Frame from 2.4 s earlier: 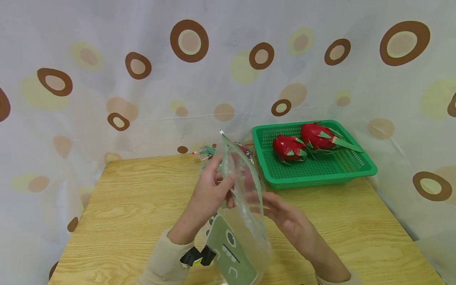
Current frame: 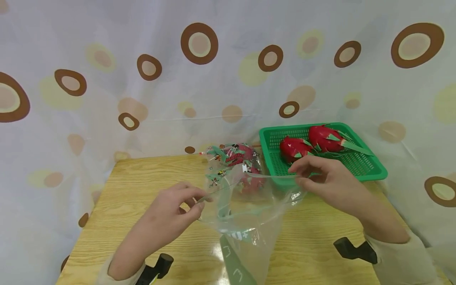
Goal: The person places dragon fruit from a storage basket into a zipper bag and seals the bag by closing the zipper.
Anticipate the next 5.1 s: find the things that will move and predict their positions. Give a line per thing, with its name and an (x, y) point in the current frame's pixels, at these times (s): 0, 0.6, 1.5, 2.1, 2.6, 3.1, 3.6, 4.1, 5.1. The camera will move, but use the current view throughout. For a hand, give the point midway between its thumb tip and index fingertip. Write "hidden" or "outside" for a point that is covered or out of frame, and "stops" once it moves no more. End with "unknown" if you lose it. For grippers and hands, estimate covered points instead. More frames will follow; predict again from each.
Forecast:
clear zipper bag with green monster print: (249, 226) (256, 221) (255, 221) (256, 220) (256, 218) (256, 218) (255, 218) (252, 220) (251, 223)
left hand: (214, 201) (230, 194) (230, 193) (230, 194) stops
right hand: (295, 175) (292, 170) (304, 152) (299, 152) (297, 151) (297, 152) (295, 154) (293, 156) (293, 148)

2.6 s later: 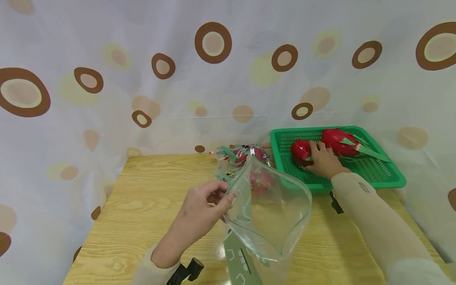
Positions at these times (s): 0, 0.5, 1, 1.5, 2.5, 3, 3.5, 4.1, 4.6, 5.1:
clear zipper bag with green monster print: (265, 222) (265, 221) (264, 222) (261, 223) (260, 226) (258, 226) (257, 226) (257, 227) stops
red dragon fruit: (304, 152) (303, 153) (302, 154) (301, 157) (301, 151) (305, 145) (317, 135) (331, 119) (334, 120) (309, 159)
left hand: (240, 195) (240, 195) (241, 196) (240, 196) (242, 198) (241, 198) (244, 197) (247, 196) (249, 195) (252, 195)
right hand: (309, 154) (309, 155) (306, 157) (305, 159) (304, 150) (309, 142) (322, 132) (338, 117) (345, 116) (321, 152)

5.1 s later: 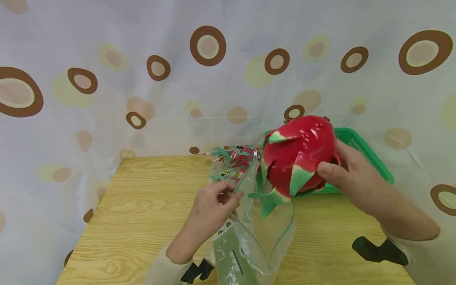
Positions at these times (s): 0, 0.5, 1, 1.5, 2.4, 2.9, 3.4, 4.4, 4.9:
clear zipper bag with green monster print: (252, 228) (249, 236) (245, 242) (243, 245) (248, 247) (250, 249) (248, 251) (258, 249) (266, 243)
red dragon fruit: (299, 156) (284, 182) (276, 195) (269, 205) (264, 211) (262, 216) (259, 221) (256, 222) (254, 224)
right hand: (312, 151) (293, 176) (283, 189) (273, 193) (264, 208) (263, 206) (257, 208) (252, 211) (250, 215)

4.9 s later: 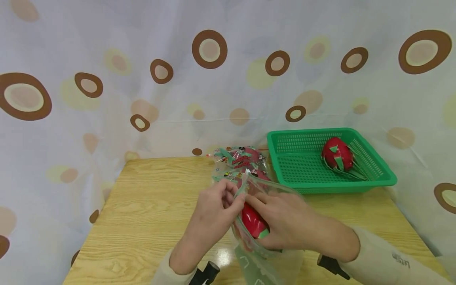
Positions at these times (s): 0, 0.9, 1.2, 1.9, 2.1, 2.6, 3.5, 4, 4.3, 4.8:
clear zipper bag with green monster print: (268, 241) (265, 241) (264, 240) (270, 237) (267, 236) (263, 237) (251, 232) (254, 221) (257, 208) (258, 207)
red dragon fruit: (256, 223) (255, 218) (259, 214) (255, 222) (254, 225) (252, 227) (233, 244) (244, 229) (248, 220) (245, 217)
left hand: (247, 195) (234, 195) (235, 195) (242, 195) (242, 196) (244, 196) (236, 192) (216, 184) (213, 176) (224, 185)
right hand: (252, 215) (253, 206) (254, 199) (251, 204) (252, 205) (251, 204) (277, 194) (286, 171) (290, 157) (287, 165)

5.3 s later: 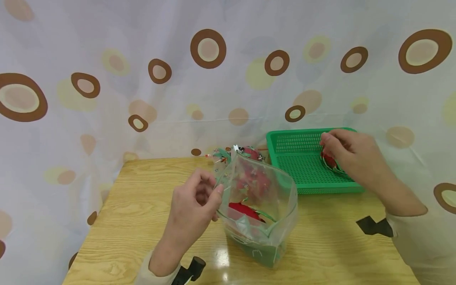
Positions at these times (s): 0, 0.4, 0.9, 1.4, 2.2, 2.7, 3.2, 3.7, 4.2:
red dragon fruit: (333, 155) (333, 155) (333, 155) (336, 151) (331, 150) (323, 152) (316, 154) (314, 147) (314, 139)
right hand: (323, 143) (340, 139) (344, 142) (347, 149) (340, 153) (329, 155) (322, 156) (318, 146) (319, 137)

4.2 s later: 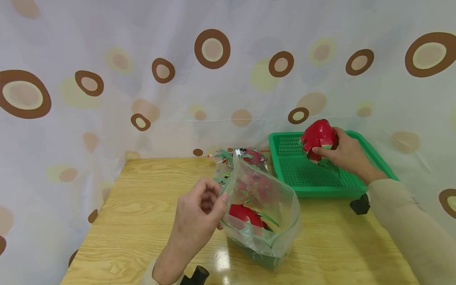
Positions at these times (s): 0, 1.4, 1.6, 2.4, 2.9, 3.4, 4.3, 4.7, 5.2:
clear zipper bag with green monster print: (259, 214) (263, 214) (265, 212) (269, 214) (269, 219) (266, 225) (264, 225) stops
red dragon fruit: (319, 141) (319, 122) (320, 118) (329, 105) (295, 143) (280, 167) (268, 187) (267, 196) (265, 205)
left hand: (231, 196) (236, 189) (240, 186) (252, 185) (252, 185) (251, 184) (249, 183) (246, 181) (245, 181)
right hand: (323, 140) (325, 119) (329, 117) (346, 110) (308, 144) (288, 165) (276, 183) (273, 193) (268, 202)

